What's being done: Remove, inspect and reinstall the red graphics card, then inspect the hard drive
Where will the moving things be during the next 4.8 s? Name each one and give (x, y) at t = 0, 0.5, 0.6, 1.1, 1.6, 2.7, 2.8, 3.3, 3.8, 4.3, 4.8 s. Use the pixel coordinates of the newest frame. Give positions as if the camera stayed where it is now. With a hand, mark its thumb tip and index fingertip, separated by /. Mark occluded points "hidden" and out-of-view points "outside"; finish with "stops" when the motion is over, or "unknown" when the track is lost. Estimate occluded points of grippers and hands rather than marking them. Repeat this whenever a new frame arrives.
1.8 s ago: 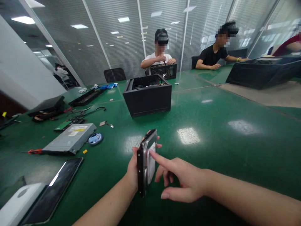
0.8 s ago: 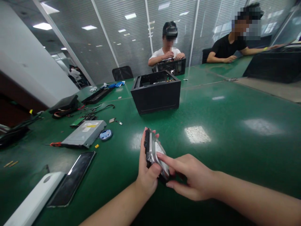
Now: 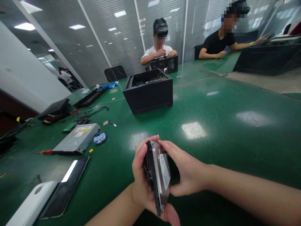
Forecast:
hard drive: (159, 175) (163, 177) (162, 176) (163, 176) (163, 171) (164, 138) (165, 136) (165, 141) (166, 142) (167, 143) (164, 141)
left hand: (175, 224)/(143, 146) (186, 213)/(149, 151) (185, 213)/(148, 150) (184, 215)/(147, 151) (187, 207)/(148, 143) (157, 150)/(155, 138) (156, 148)/(155, 137) (157, 151)/(158, 142) (158, 151)/(159, 143) (158, 152)/(159, 143) (156, 148)/(156, 140)
right hand: (168, 190)/(155, 142) (170, 181)/(162, 137) (171, 183)/(164, 137) (169, 191)/(165, 138) (169, 184)/(160, 136) (177, 138)/(170, 130) (176, 139)/(170, 130) (176, 140)/(168, 132) (177, 140)/(170, 133) (178, 140)/(170, 134) (176, 142)/(169, 135)

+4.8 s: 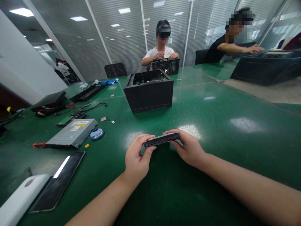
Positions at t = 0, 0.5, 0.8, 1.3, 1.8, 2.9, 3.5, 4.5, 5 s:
hard drive: (162, 140) (156, 134) (156, 132) (162, 138) (163, 143) (164, 143) (164, 145) (164, 144) (166, 142)
left hand: (154, 146)/(154, 138) (149, 136)/(148, 130) (150, 137)/(151, 133) (154, 139)/(154, 140) (159, 146)/(158, 138) (161, 147)/(159, 138) (162, 147)/(159, 140) (153, 139)/(157, 136) (160, 145)/(160, 135)
right hand: (172, 142)/(167, 134) (167, 140)/(164, 135) (168, 138)/(165, 136) (167, 136)/(165, 138) (169, 145)/(165, 142) (167, 145)/(164, 142) (167, 146)/(164, 143) (172, 133)/(168, 142) (171, 143)/(166, 139)

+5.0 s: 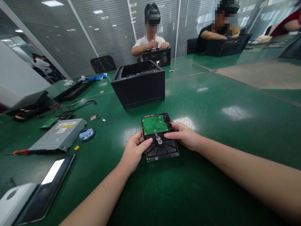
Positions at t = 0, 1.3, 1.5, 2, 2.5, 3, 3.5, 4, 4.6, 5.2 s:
hard drive: (159, 137) (159, 138) (159, 138) (159, 138) (159, 139) (161, 137) (149, 135) (121, 128) (103, 126) (105, 120)
left hand: (153, 140)/(153, 130) (153, 142)/(153, 130) (153, 142)/(153, 131) (154, 142)/(153, 131) (151, 143)/(153, 126) (147, 142)/(144, 124) (161, 153)/(144, 125) (128, 137)/(118, 126) (115, 131)/(102, 125) (115, 124)/(104, 119)
right hand: (165, 138)/(160, 133) (165, 141)/(160, 134) (166, 141)/(160, 134) (165, 141)/(159, 134) (166, 139)/(159, 134) (168, 131)/(162, 131) (169, 146)/(152, 133) (172, 135)/(157, 130) (169, 138)/(160, 137) (169, 141)/(159, 137)

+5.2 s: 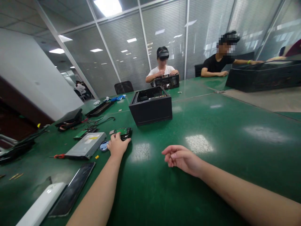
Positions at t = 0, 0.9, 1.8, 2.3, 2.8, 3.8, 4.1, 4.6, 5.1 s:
open black computer case: (151, 106) (146, 107) (154, 116) (181, 160) (191, 167) stops
red graphics card: hidden hidden hidden (157, 131) (157, 131) (166, 129) (167, 126) (169, 126) (167, 121)
left hand: (129, 138)/(121, 133) (129, 138)/(127, 134) (128, 136)/(126, 133) (130, 134)/(126, 132) (139, 127)/(143, 122) (149, 136)/(156, 138) stops
right hand: (172, 158)/(165, 154) (151, 110)/(152, 102) (161, 115)/(161, 109) (226, 185)/(208, 160) (199, 142)/(184, 127) (177, 133)/(167, 129) (172, 123)/(169, 121) (168, 122)/(162, 124) (172, 117)/(168, 116)

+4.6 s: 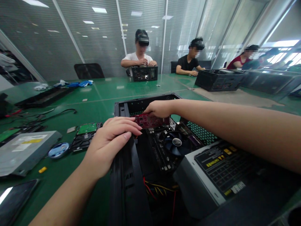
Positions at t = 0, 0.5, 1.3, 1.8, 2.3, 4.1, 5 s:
hard drive: (85, 136) (85, 136) (85, 136) (85, 136) (85, 136) (143, 149) (144, 148)
left hand: (132, 134)/(141, 137) (132, 134)/(141, 137) (132, 133)/(140, 137) (128, 134)/(140, 139) (112, 121)/(124, 121) unknown
right hand: (150, 116)/(143, 118) (154, 111)/(150, 109) (157, 116)/(153, 113) (162, 127)/(153, 120) (231, 211)/(188, 179) (149, 145)/(143, 141) (151, 142)/(146, 138)

